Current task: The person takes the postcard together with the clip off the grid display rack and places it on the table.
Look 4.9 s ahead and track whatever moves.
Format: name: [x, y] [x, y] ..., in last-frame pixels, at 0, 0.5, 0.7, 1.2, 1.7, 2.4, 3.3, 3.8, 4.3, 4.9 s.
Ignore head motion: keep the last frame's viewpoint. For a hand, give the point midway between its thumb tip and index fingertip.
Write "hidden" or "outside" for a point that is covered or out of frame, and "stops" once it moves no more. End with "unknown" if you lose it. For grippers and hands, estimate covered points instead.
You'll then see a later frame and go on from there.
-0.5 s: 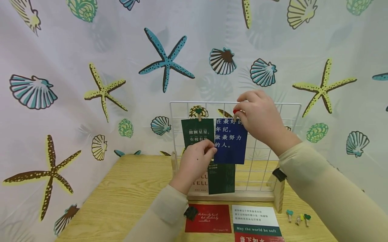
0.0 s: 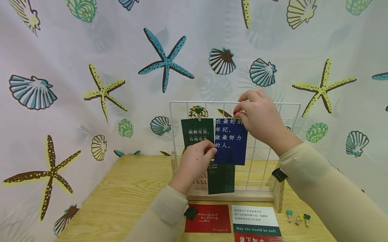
blue postcard with white Chinese text: [231, 141] [231, 141] [231, 142] [230, 142] [229, 144] [229, 151] [229, 166] [224, 183] [210, 190] [190, 197]
wooden clip with red heart: [235, 115] [235, 115] [235, 115] [235, 115] [238, 114] [242, 121] [246, 134] [251, 148] [259, 163] [273, 185]
left hand: [204, 146] [204, 147] [204, 147] [203, 148] [202, 149] [201, 156] [201, 170] [196, 185] [184, 191] [166, 197]
right hand: [222, 114] [222, 115] [223, 114] [223, 113] [225, 112] [229, 118] [233, 130] [236, 144] [244, 159] [255, 178]

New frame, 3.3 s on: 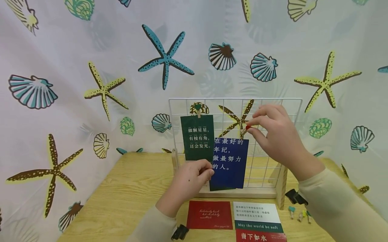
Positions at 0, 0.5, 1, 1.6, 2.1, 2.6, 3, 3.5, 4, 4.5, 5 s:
blue postcard with white Chinese text: [229, 163] [225, 178] [215, 184] [196, 187] [179, 188] [161, 187] [159, 193] [161, 198] [164, 200] stops
wooden clip with red heart: [246, 130] [251, 144] [261, 159] [274, 179] [286, 193] [298, 203] [312, 209] [317, 216] stops
left hand: [201, 167] [196, 182] [184, 187] [167, 194] [151, 195] [137, 195] [136, 199] [140, 199] stops
right hand: [233, 127] [237, 140] [245, 155] [256, 174] [266, 186] [276, 195] [291, 199] [295, 206] [293, 207] [292, 205] [290, 203]

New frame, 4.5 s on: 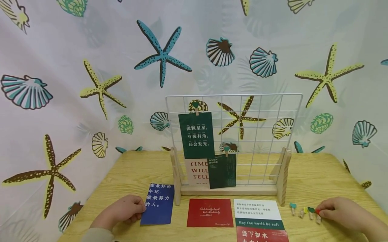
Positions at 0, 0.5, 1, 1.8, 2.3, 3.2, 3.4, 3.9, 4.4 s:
left hand: [139, 201] [139, 201] [142, 191] [156, 170] [169, 159] [177, 150] [178, 150] [176, 150] [175, 151]
right hand: [293, 202] [291, 200] [291, 195] [272, 171] [249, 152] [199, 109] [193, 107] [183, 109] [184, 108]

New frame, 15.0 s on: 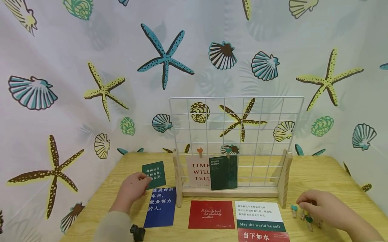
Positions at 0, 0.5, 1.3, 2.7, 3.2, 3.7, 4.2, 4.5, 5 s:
left hand: [145, 173] [149, 170] [155, 169] [173, 168] [179, 168] [185, 168] [192, 169] [195, 168] [198, 168]
right hand: [277, 196] [270, 191] [259, 186] [248, 178] [246, 177] [243, 176] [240, 174] [238, 173] [234, 171]

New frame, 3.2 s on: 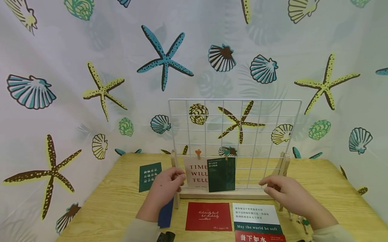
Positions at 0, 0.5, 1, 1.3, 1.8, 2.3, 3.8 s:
left hand: [177, 169] [183, 169] [190, 170] [193, 169] [196, 169] [197, 165] [201, 170]
right hand: [244, 179] [241, 178] [238, 175] [236, 174] [232, 173] [227, 168] [217, 150]

